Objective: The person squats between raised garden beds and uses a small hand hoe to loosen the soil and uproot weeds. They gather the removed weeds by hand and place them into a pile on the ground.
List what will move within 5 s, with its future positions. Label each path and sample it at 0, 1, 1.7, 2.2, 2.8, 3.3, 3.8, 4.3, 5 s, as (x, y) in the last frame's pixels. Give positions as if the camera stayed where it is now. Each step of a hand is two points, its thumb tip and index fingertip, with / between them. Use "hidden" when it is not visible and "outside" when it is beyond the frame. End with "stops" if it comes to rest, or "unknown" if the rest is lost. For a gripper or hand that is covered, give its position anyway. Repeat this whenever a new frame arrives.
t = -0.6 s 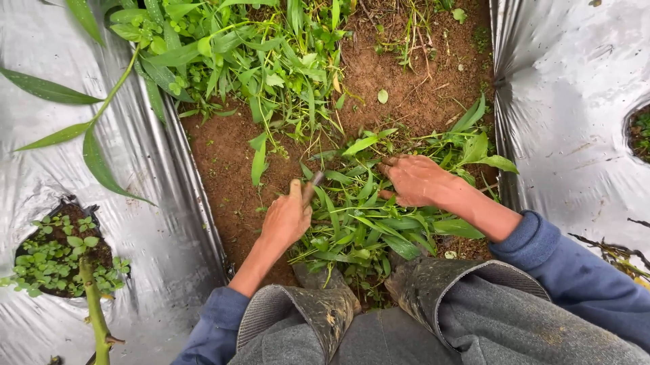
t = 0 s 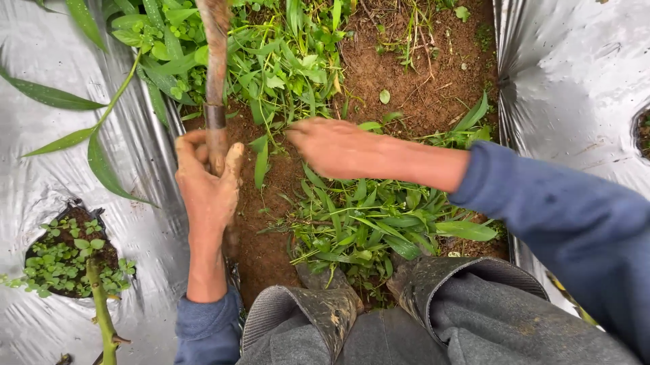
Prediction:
curved hand sickle: (215, 69) (280, 110) (298, 51) (295, 93) (297, 81) (293, 107) (293, 103) (274, 160) (310, 154)
bunch of long-leaved weeds: (329, 56) (370, 53) (386, 51) (393, 52) (393, 43) (390, 51) (387, 50) (393, 56) (411, 46)
left hand: (240, 151)/(211, 135) (285, 167)/(291, 186) (291, 97)/(282, 118) (300, 144)/(295, 160) (304, 134)/(292, 152) (306, 155)/(293, 173) (300, 158)/(289, 170) (282, 210)/(279, 228) (307, 213)/(296, 223)
right hand: (317, 144)/(294, 137) (332, 77)/(330, 46) (342, 71)/(336, 45) (354, 71)/(341, 48) (346, 70)/(344, 54) (348, 80)/(343, 67) (345, 79)/(340, 59) (348, 81)/(347, 60) (368, 77)/(359, 57)

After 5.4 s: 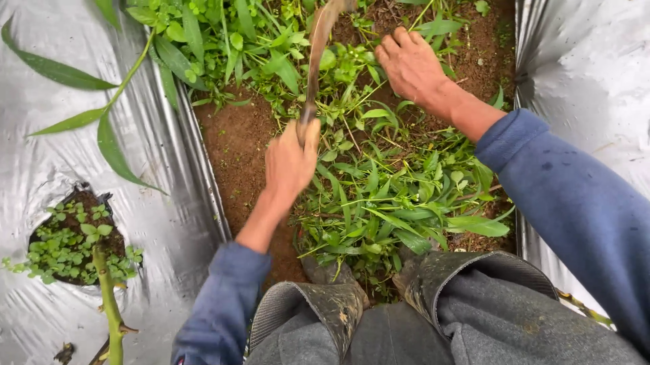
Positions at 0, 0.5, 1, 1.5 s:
curved hand sickle: (315, 69) (300, 129) (301, 88) (262, 142)
bunch of long-leaved weeds: (429, 32) (431, 102) (455, 152) (466, 123)
left hand: (315, 129)/(312, 147) (299, 181)/(298, 198) (285, 147)/(270, 151) (271, 198)/(263, 199)
right hand: (391, 61)/(383, 50) (415, 137)/(403, 132) (416, 223)/(428, 207) (390, 175)/(390, 133)

